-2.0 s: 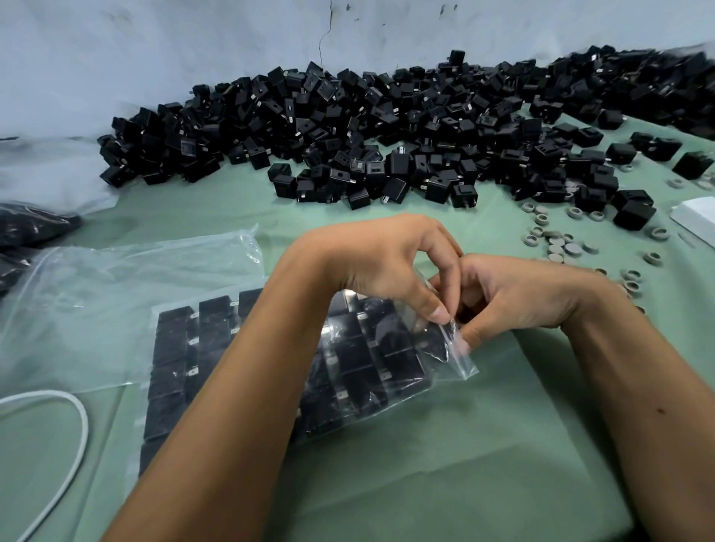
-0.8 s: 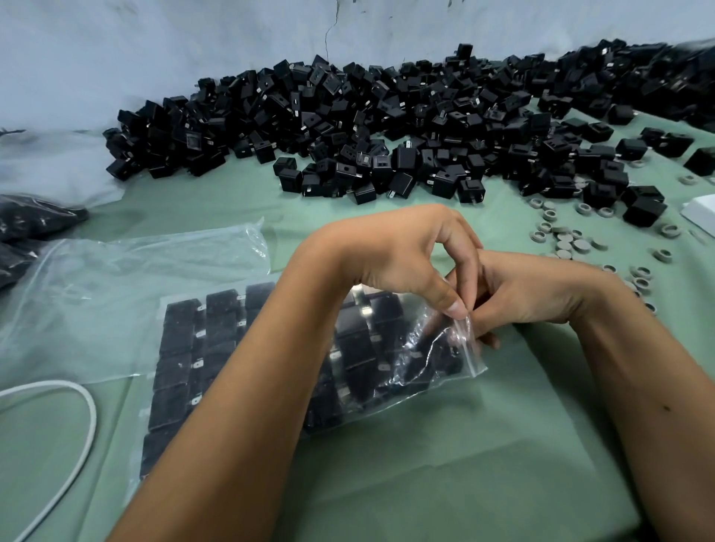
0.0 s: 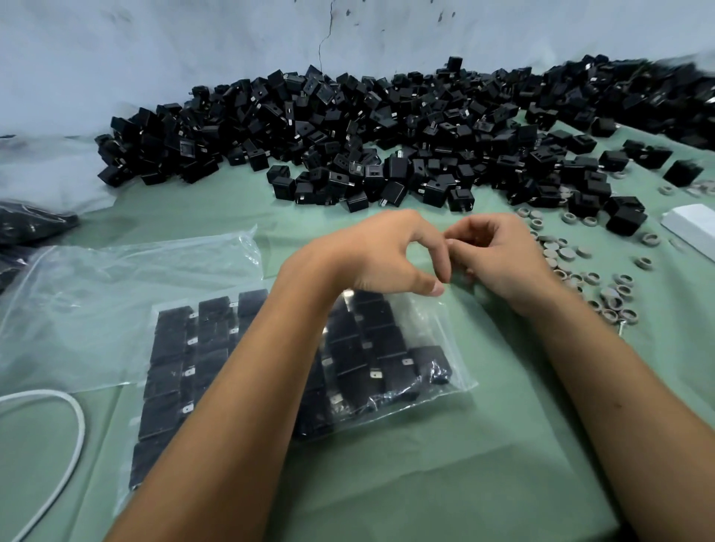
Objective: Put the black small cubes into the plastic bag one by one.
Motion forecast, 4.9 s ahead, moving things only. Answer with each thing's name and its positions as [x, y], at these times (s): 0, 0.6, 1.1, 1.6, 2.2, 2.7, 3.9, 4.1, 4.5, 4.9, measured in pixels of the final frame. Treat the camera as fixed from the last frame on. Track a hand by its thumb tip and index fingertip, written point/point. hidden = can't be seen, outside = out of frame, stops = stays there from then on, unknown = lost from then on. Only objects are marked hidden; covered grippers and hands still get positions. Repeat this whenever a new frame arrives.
black cube charger: [460, 200] [455, 225] [437, 235] [444, 276] [422, 319] [416, 334] stops
black cube charger: [433, 194] [433, 194] [433, 194] [433, 194] [433, 194] [433, 194] [433, 194] [434, 190] [424, 224] [430, 270]
left hand: [443, 288]/[450, 279] [432, 267]/[445, 283] [441, 264]/[435, 289] [428, 295]/[434, 283] [424, 295]/[430, 286] [425, 295]/[431, 287] [401, 263]/[425, 273] [400, 265]/[424, 274] [401, 265]/[423, 271] [393, 271]/[418, 278]
right hand: [447, 247]/[442, 247] [444, 226]/[452, 206] [427, 238]/[422, 234] [438, 297]/[423, 277] [437, 336]/[413, 307] [426, 328]/[408, 315] [424, 224]/[419, 185] [434, 224]/[427, 200] [409, 224]/[416, 215] [419, 266]/[411, 256]

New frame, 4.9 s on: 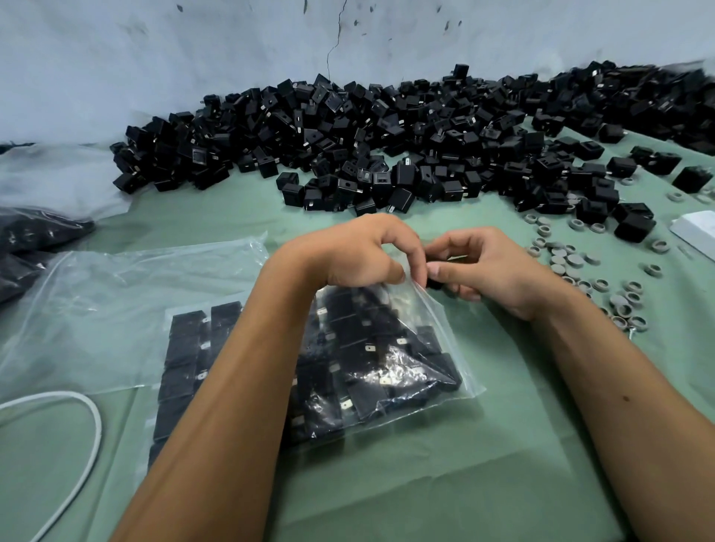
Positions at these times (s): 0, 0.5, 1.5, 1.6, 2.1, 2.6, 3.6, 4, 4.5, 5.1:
clear zip bag of black chargers: [315, 369] [317, 363] [318, 363] [319, 362] [317, 363] [316, 363] [303, 361] stops
black cube charger: [438, 277] [416, 306] [410, 316] stops
black cube charger: hidden hidden hidden hidden hidden hidden [378, 175] [414, 184] [420, 260] [428, 279]
left hand: [400, 278]/[425, 284] [387, 262]/[398, 254] [371, 285]/[374, 263] [372, 284]/[375, 263] [374, 282]/[375, 264] [360, 261]/[353, 254] [278, 234]/[281, 234] [250, 280]/[257, 279] [255, 259]/[263, 260] [397, 259]/[423, 242]
right hand: [426, 273]/[418, 263] [421, 305]/[411, 303] [414, 304]/[405, 299] [423, 310]/[408, 300] [419, 309]/[406, 302] [409, 233]/[407, 236] [371, 198]/[371, 196] [410, 188]/[405, 179] [408, 255]/[400, 243] [422, 295]/[406, 268]

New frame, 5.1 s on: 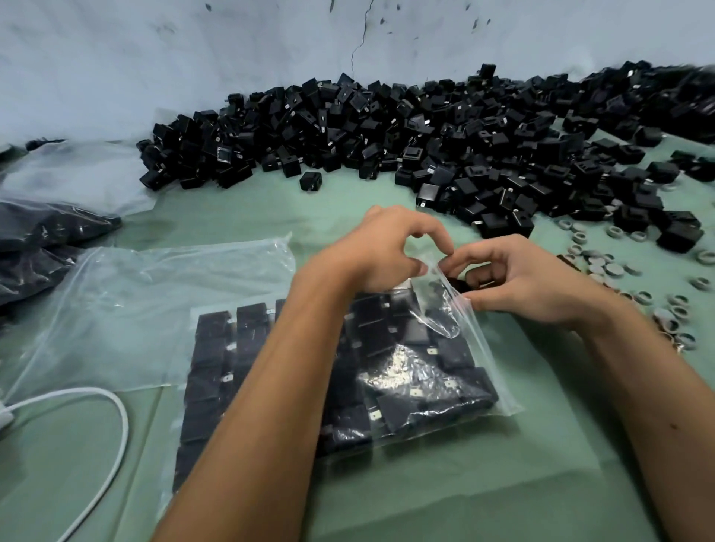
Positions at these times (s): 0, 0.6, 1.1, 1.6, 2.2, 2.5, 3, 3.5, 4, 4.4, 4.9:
black cube charger: [459, 286] [434, 297] [427, 300] stops
black cube charger: [493, 226] [493, 226] [493, 226] [504, 231] [479, 236] [478, 234] [452, 259] [441, 269] [433, 281] [427, 282] [421, 281]
left hand: [427, 265]/[455, 248] [425, 263]/[434, 259] [426, 260]/[434, 256] [427, 262]/[435, 260] [426, 263]/[435, 261] [427, 264]/[436, 262] [427, 264]/[433, 257] [425, 263]/[431, 256] [429, 259]/[436, 256] [418, 249]/[431, 243] [422, 250]/[422, 248]
right hand: [452, 303]/[436, 274] [442, 288]/[424, 279] [429, 299]/[416, 284] [489, 231]/[485, 229] [466, 247]/[476, 205] [462, 237]/[467, 225] [443, 268]/[440, 252] [442, 273]/[437, 262] [436, 260]/[425, 266] [432, 265]/[433, 273] [432, 267]/[433, 263]

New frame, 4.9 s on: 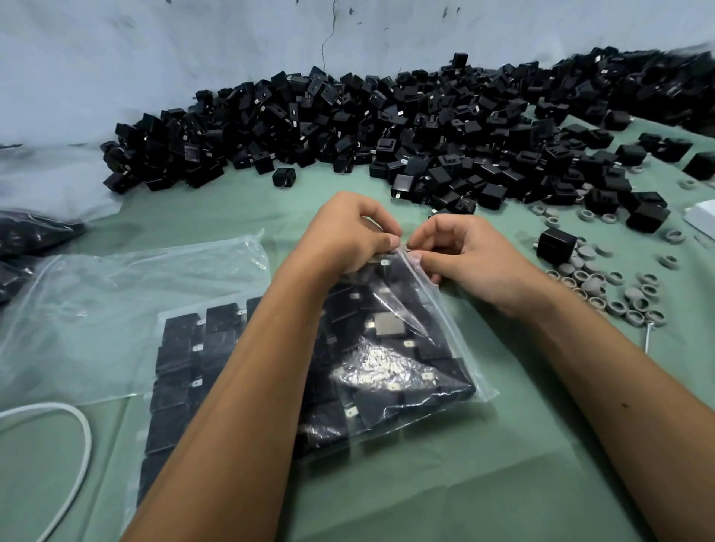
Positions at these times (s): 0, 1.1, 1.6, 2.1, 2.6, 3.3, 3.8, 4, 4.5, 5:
black cube charger: [441, 217] [441, 217] [441, 217] [441, 217] [441, 217] [448, 220] [443, 220] [442, 226] [450, 234] [445, 254]
left hand: [396, 240]/[396, 238] [400, 245]/[396, 240] [368, 247]/[356, 261] [368, 254]/[359, 269] [399, 248]/[382, 255] [420, 258]/[380, 249] [422, 261]/[382, 240] [424, 261]/[389, 241] [379, 257]/[442, 273] [406, 274]/[440, 279]
right hand: [407, 257]/[408, 253] [400, 247]/[414, 228] [398, 251]/[411, 233] [419, 244]/[420, 251] [419, 253]/[420, 264] [445, 226]/[447, 209] [433, 241]/[438, 214] [429, 249]/[426, 222] [437, 223]/[444, 210] [441, 264]/[428, 236]

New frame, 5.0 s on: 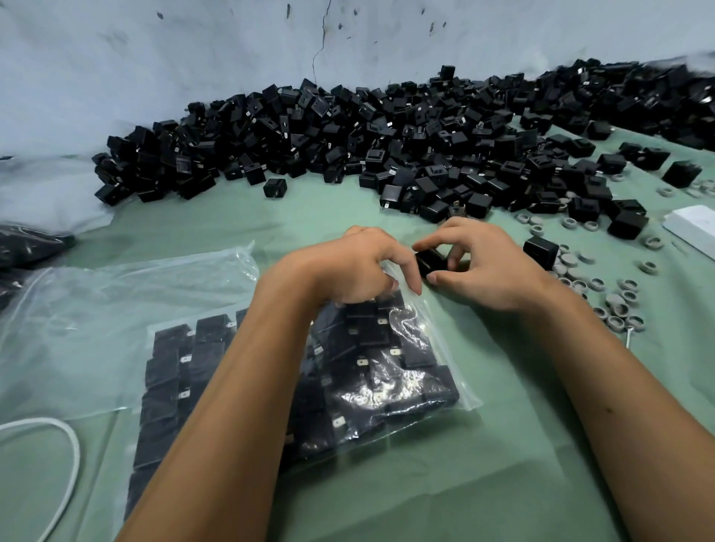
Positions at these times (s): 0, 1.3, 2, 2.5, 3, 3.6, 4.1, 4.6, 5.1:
black cube charger: [431, 264] [353, 300] hidden hidden hidden hidden hidden hidden hidden
black cube charger: [540, 253] [540, 253] [494, 233] [438, 267] [422, 264] [393, 294] [368, 306] hidden hidden
left hand: [393, 285]/[426, 290] [404, 288]/[412, 273] [415, 277]/[423, 279] [400, 286]/[409, 278] [401, 289]/[408, 279] [401, 282]/[406, 270] stops
right hand: [427, 274]/[415, 246] [405, 279]/[379, 251] [486, 245]/[475, 210] [445, 229]/[437, 241] [429, 279]/[420, 248] [420, 290]/[405, 269] [414, 281]/[384, 258] [418, 250]/[403, 241] [445, 247]/[439, 207]

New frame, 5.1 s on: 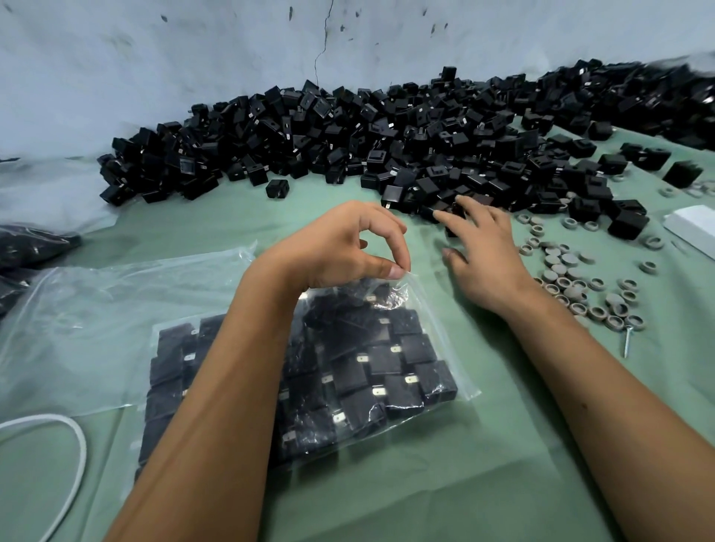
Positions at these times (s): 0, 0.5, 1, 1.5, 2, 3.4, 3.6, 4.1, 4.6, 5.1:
black cube charger: [456, 219] [424, 261] [393, 292] [354, 301] hidden hidden hidden hidden hidden hidden
black cube charger: [433, 210] [433, 210] [433, 210] [433, 210] [433, 210] hidden hidden [424, 233] [414, 279] [387, 302]
right hand: [446, 247]/[440, 207] [411, 275]/[419, 252] [412, 292]/[401, 270] [403, 277]/[375, 251] [406, 271]/[385, 249] [393, 205]/[402, 199] [387, 208]/[394, 204] [421, 236]/[417, 222] [411, 294]/[398, 265] [400, 306]/[387, 274]

